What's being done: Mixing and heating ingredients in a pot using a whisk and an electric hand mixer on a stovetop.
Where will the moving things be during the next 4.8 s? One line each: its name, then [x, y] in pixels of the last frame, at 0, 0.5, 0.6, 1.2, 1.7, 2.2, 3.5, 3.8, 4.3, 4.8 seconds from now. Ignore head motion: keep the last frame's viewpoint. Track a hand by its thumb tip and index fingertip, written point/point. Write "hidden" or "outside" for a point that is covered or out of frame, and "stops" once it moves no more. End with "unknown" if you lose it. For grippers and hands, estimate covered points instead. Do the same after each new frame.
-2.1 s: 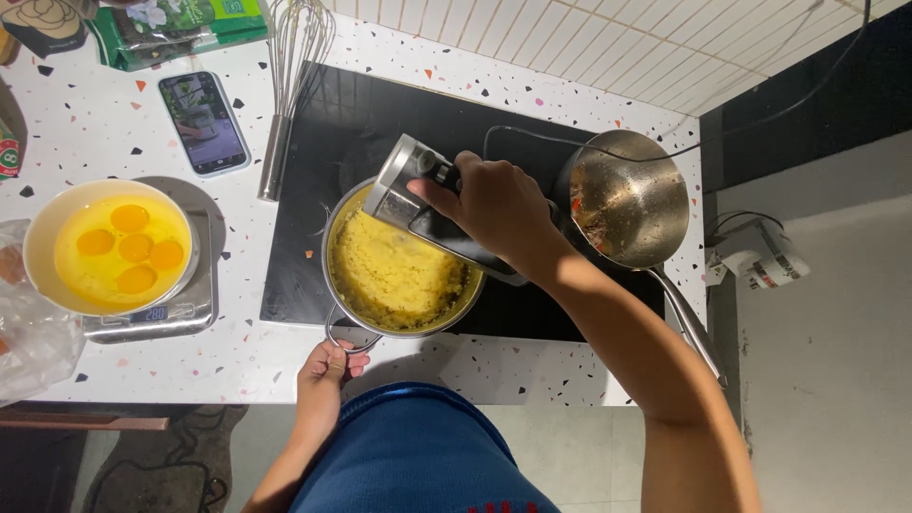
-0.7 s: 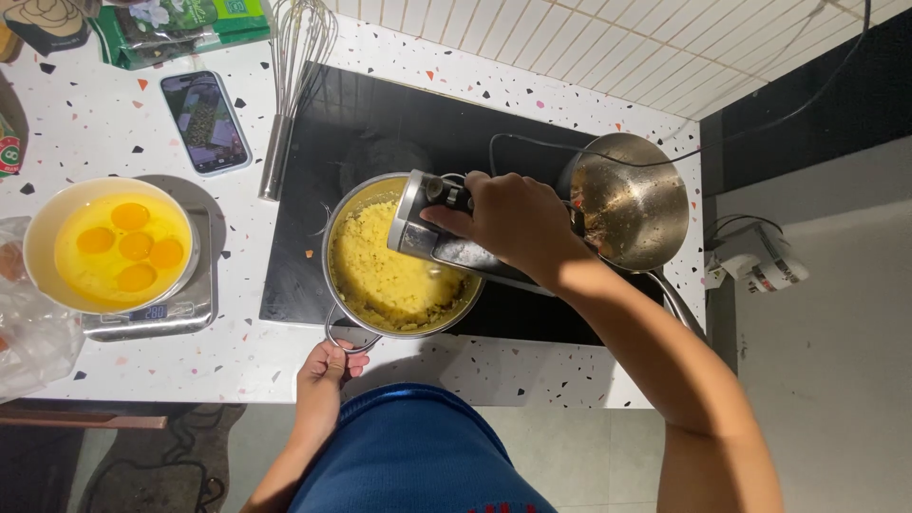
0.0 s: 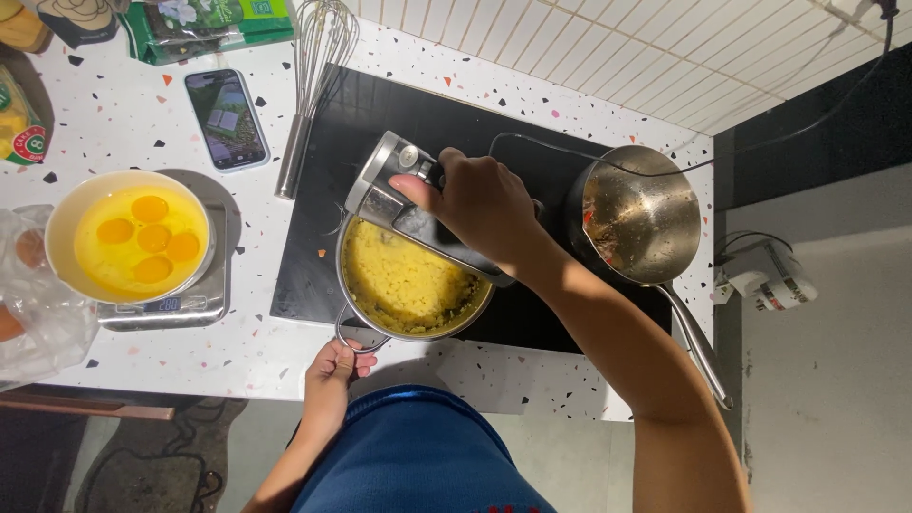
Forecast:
electric hand mixer: [425, 214] [411, 266] [427, 271] [464, 229] [421, 244] [451, 216] [478, 233] [467, 217] [423, 225] [455, 262]
right hand: [396, 188]/[451, 196] [374, 248]/[433, 238] [387, 256]/[446, 248] [435, 208]/[489, 210] [398, 226]/[436, 202] [427, 195]/[480, 196] [444, 218]/[499, 212] [435, 200]/[489, 199] [402, 208]/[452, 207] [426, 271]/[450, 208]

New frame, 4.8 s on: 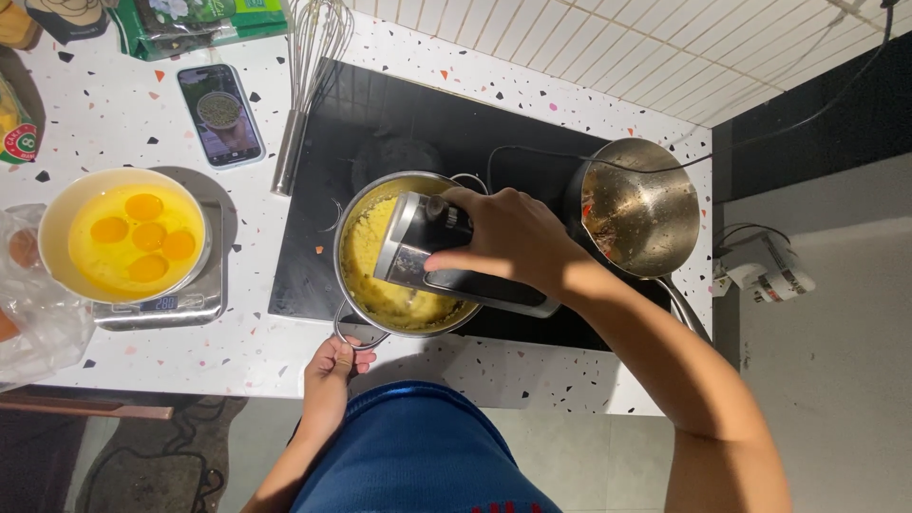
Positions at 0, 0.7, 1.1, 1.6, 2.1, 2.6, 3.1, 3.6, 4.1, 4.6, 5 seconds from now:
electric hand mixer: [452, 258] [450, 214] [438, 241] [474, 221] [410, 218] [427, 266] [473, 227] [420, 219] [408, 221] [427, 209] [403, 219]
right hand: [422, 268]/[446, 204] [429, 221]/[459, 161] [419, 250]/[442, 186] [456, 226]/[483, 172] [386, 223]/[422, 164] [398, 287]/[411, 212] [447, 239]/[466, 174] [393, 228]/[419, 164] [380, 229]/[415, 169] [394, 204]/[433, 154] [381, 222]/[414, 166]

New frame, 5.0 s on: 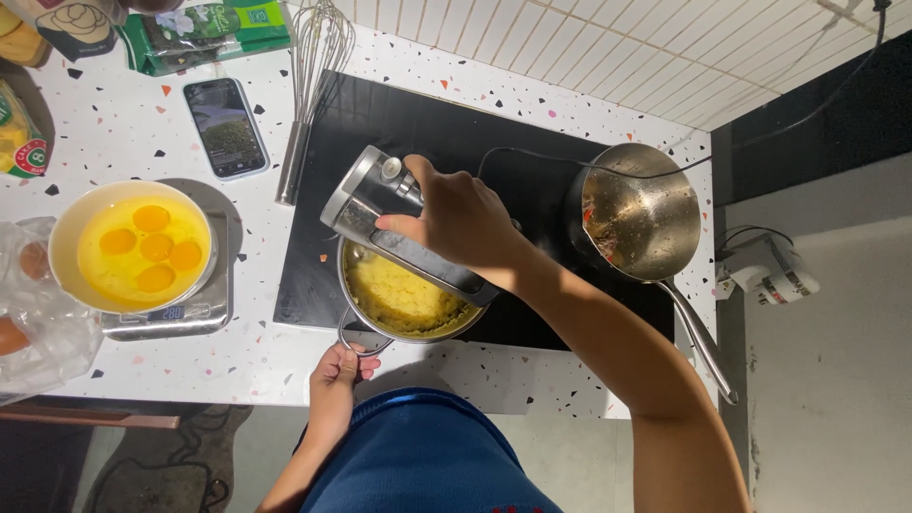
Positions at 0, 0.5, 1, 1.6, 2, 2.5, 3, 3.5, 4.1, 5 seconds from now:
electric hand mixer: [403, 225] [447, 266] [466, 230] [432, 238] [448, 252] [485, 235] [439, 214] [407, 238] [475, 254] [407, 257]
right hand: [382, 228]/[414, 173] [419, 280]/[430, 217] [441, 236]/[460, 171] [409, 240]/[432, 178] [424, 257]/[442, 197] [459, 244]/[479, 181] [414, 219]/[442, 155] [388, 244]/[414, 183] [446, 269]/[460, 202] [384, 266]/[405, 202]

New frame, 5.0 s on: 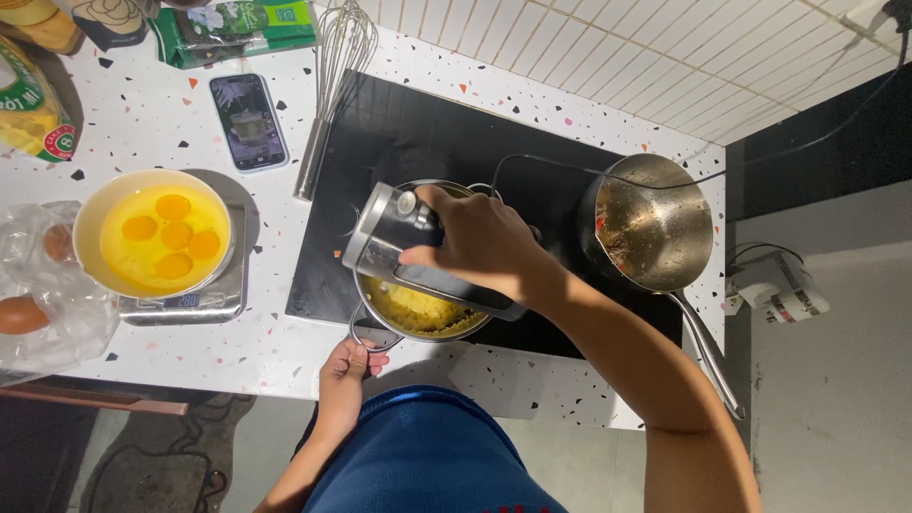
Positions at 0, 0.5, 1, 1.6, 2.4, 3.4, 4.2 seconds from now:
electric hand mixer: [423, 252] [485, 251] [471, 223] [468, 216] [472, 218] [432, 227] [487, 243]
right hand: [401, 260]/[423, 199] [457, 266]/[473, 203] [452, 230]/[477, 173] [446, 227]/[474, 168] [445, 241]/[464, 177] [415, 239]/[432, 179] [463, 260]/[474, 199]

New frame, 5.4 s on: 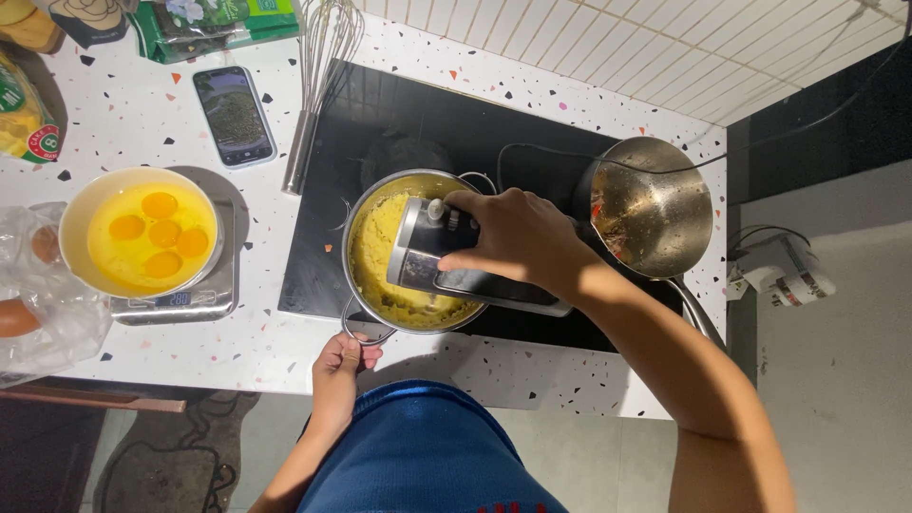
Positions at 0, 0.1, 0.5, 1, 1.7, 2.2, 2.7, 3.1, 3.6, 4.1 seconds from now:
electric hand mixer: [462, 256] [472, 257] [481, 228] [451, 219] [449, 213] [419, 223] [468, 262] [471, 250] [450, 246] [451, 253]
right hand: [438, 271]/[449, 203] [449, 271]/[460, 203] [463, 240]/[479, 176] [434, 221]/[456, 162] [429, 212]/[456, 155] [404, 220]/[427, 166] [446, 271]/[455, 207] [458, 259]/[466, 197] [444, 251]/[445, 191] [462, 219]/[436, 191]

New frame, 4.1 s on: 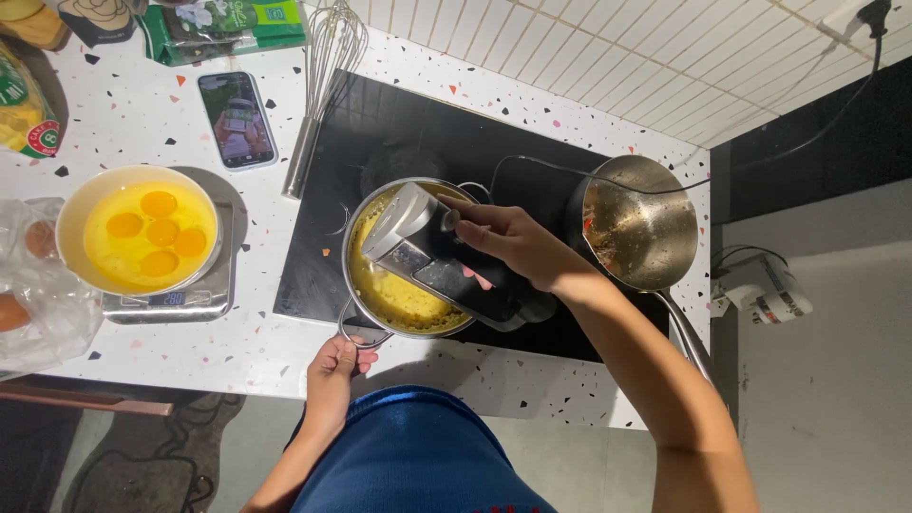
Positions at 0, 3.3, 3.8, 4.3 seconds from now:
left hand: [349, 342]/[364, 342] [433, 244]/[423, 238] [462, 268]/[449, 266] [480, 276]/[475, 276]

